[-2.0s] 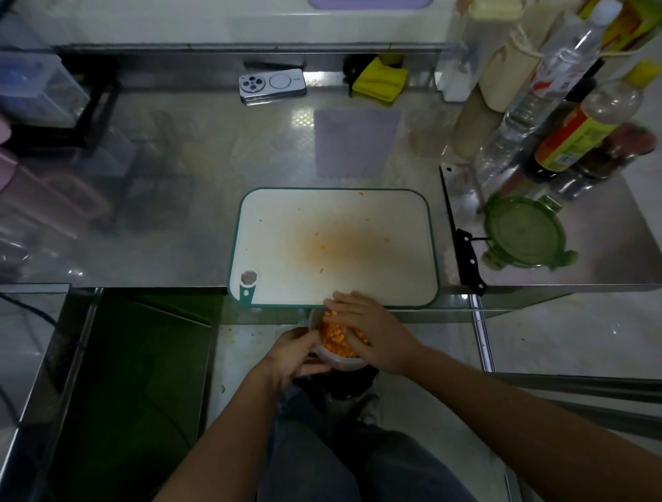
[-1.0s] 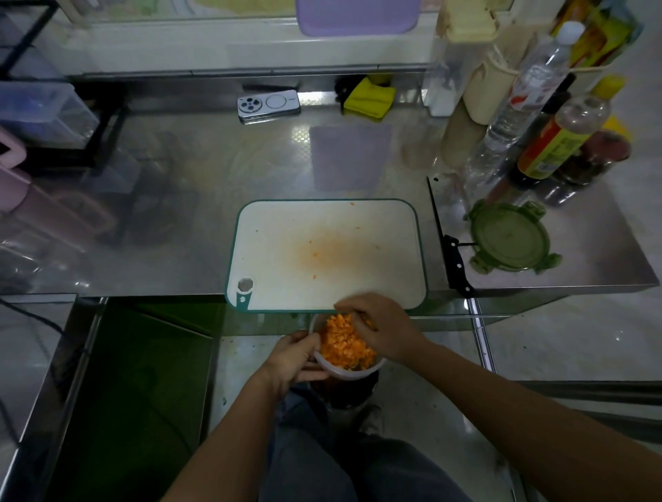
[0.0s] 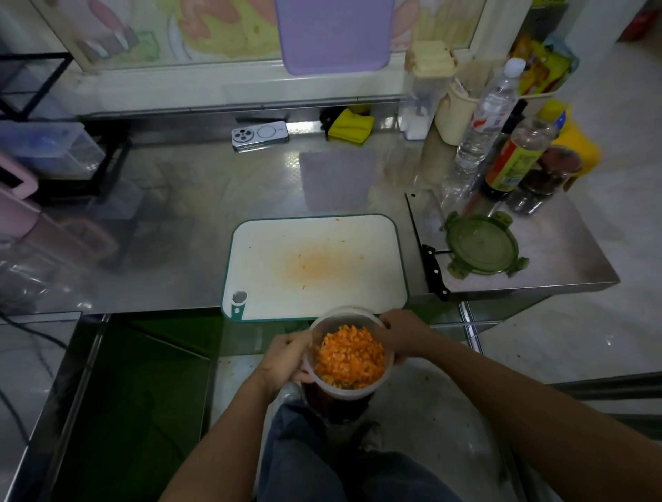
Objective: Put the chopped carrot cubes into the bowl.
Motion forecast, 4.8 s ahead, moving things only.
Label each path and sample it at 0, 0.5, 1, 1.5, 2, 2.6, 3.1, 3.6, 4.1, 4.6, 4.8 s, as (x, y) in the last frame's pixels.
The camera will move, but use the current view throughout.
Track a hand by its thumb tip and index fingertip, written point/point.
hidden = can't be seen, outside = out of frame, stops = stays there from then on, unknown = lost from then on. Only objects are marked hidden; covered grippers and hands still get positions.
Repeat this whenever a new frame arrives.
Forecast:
clear plastic bowl of diced carrots: (350, 354) (355, 288) (371, 262) (380, 251) (379, 249) (377, 253) (374, 255) (374, 256) (373, 255) (367, 257) (365, 257)
round green clip-on lid: (482, 245) (482, 245) (482, 245) (481, 241) (416, 163) (377, 249) (374, 251) (374, 251) (373, 251) (364, 249) (364, 249)
left hand: (315, 334)/(324, 346) (322, 286)/(324, 291) (342, 268)/(341, 271) (354, 256)/(352, 260) (347, 251)/(351, 259) (346, 249)/(348, 260) (346, 252)/(344, 260) (353, 248)/(329, 238) (346, 254)/(346, 250) (355, 244)/(333, 234) (350, 241)/(329, 224)
right hand: (368, 327)/(388, 344) (384, 281)/(388, 298) (414, 257)/(409, 274) (446, 262)/(450, 271) (452, 173)/(451, 156) (404, 244)/(418, 237) (403, 242)/(413, 234) (405, 242)/(416, 244) (407, 241)/(405, 250) (392, 229)/(403, 239) (375, 233)/(394, 224)

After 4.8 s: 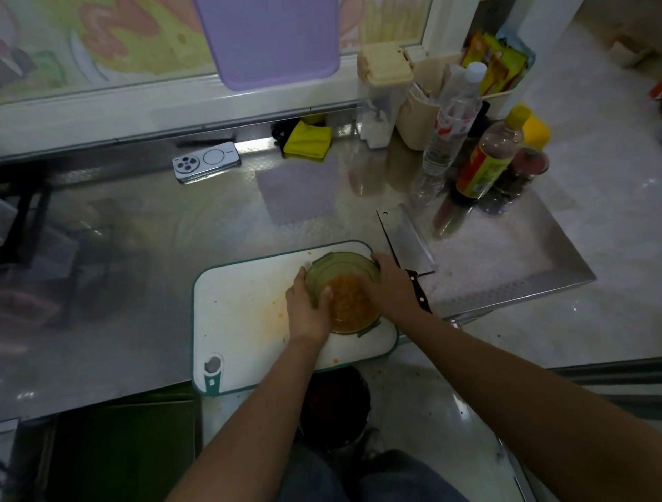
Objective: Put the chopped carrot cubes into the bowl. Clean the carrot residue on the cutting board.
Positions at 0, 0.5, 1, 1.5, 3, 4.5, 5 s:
clear plastic bowl of diced carrots: (346, 299) (345, 298) (423, 251) (450, 255) stops
round green clip-on lid: (343, 289) (342, 288) (428, 242) (460, 246) stops
left hand: (328, 285)/(301, 266) (327, 285)/(306, 265) (336, 282)/(329, 279) (327, 303)/(321, 292) (256, 323)/(249, 301) (196, 321)/(193, 301) (194, 320)/(195, 303)
right hand: (353, 270)/(372, 253) (354, 267)/(367, 261) (454, 251)/(468, 264) (475, 258)/(503, 293) (303, 318)/(309, 288) (280, 298)/(296, 270) (260, 321)/(266, 292)

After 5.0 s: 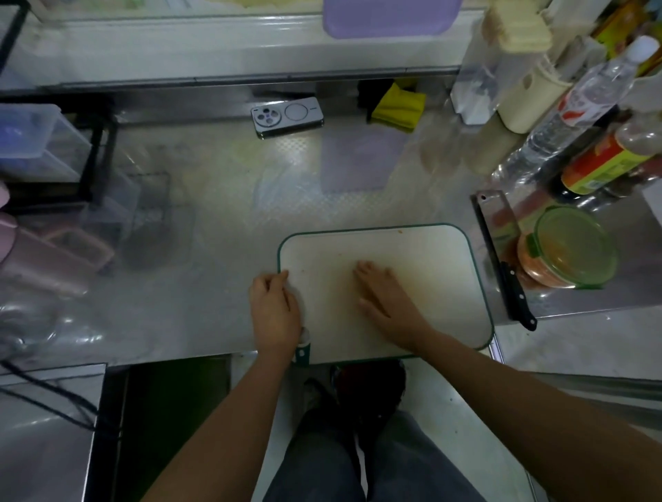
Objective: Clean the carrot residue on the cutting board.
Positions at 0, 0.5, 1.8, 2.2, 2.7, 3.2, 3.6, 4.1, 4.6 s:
left hand: (282, 287)/(281, 270) (285, 285)/(283, 267) (288, 313)/(285, 287) (270, 328)/(283, 340) (278, 344)/(312, 341) (285, 348)/(312, 344) (286, 350)/(312, 344) (298, 351)/(323, 342) (297, 355)/(323, 350)
right hand: (359, 299)/(357, 268) (366, 281)/(358, 259) (327, 330)/(334, 296) (342, 320)/(337, 287) (342, 312)/(334, 284) (319, 363)/(306, 329) (321, 352)/(309, 327) (334, 350)/(321, 321) (333, 360)/(313, 341)

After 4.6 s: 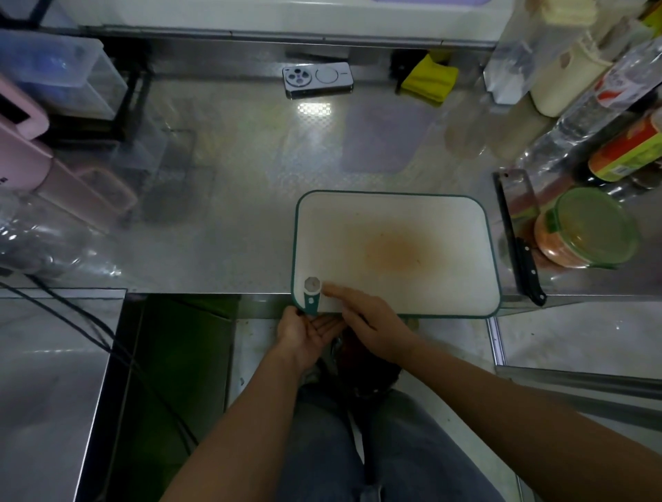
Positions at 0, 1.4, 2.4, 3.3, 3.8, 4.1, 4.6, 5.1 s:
left hand: (306, 304)/(331, 302) (308, 308)/(333, 306) (309, 304)/(335, 306) (353, 309)/(376, 311) (353, 309)/(378, 311) (355, 312)/(382, 316) (369, 307)/(395, 316) (370, 310)/(397, 316)
right hand: (341, 307)/(324, 289) (347, 320)/(328, 300) (343, 319)/(329, 287) (393, 307)/(384, 275) (393, 317)/(377, 294) (398, 312)/(384, 289) (429, 301)/(421, 273) (413, 332)/(398, 304)

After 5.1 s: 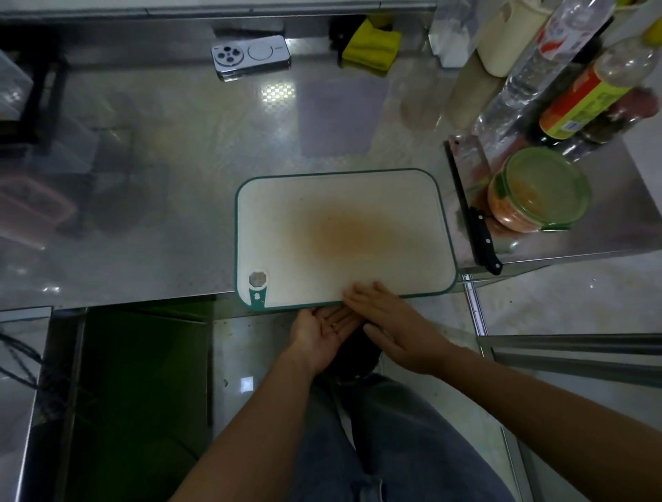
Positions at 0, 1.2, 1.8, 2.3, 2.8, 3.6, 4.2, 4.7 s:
left hand: (324, 299)/(352, 302) (312, 297)/(340, 302) (296, 299)/(327, 302) (282, 299)/(316, 302) (286, 297)/(316, 300) (298, 298)/(323, 293) (301, 296)/(329, 291) (301, 298)/(328, 297)
right hand: (364, 317)/(349, 290) (340, 235)/(331, 216) (319, 241)/(306, 216) (307, 237)/(291, 222) (312, 254)/(297, 235) (329, 297)/(311, 285) (339, 300)/(319, 286) (344, 318)/(342, 278)

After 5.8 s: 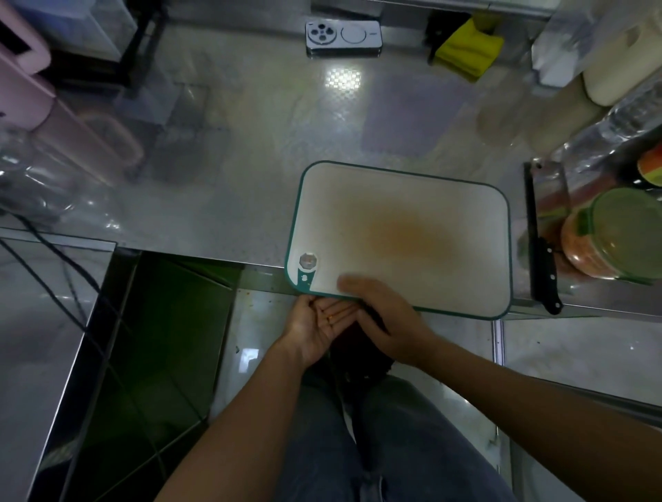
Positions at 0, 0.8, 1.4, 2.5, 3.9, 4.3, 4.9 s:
left hand: (323, 290)/(349, 292) (315, 283)/(345, 289) (319, 282)/(344, 286) (335, 290)/(361, 297) (335, 291)/(362, 295) (332, 293)/(359, 298) (377, 319)/(385, 314)
right hand: (357, 305)/(341, 283) (359, 247)/(346, 226) (351, 262)/(337, 247) (392, 294)/(375, 271) (373, 307)/(355, 293) (366, 308)/(353, 300) (415, 299)/(399, 285)

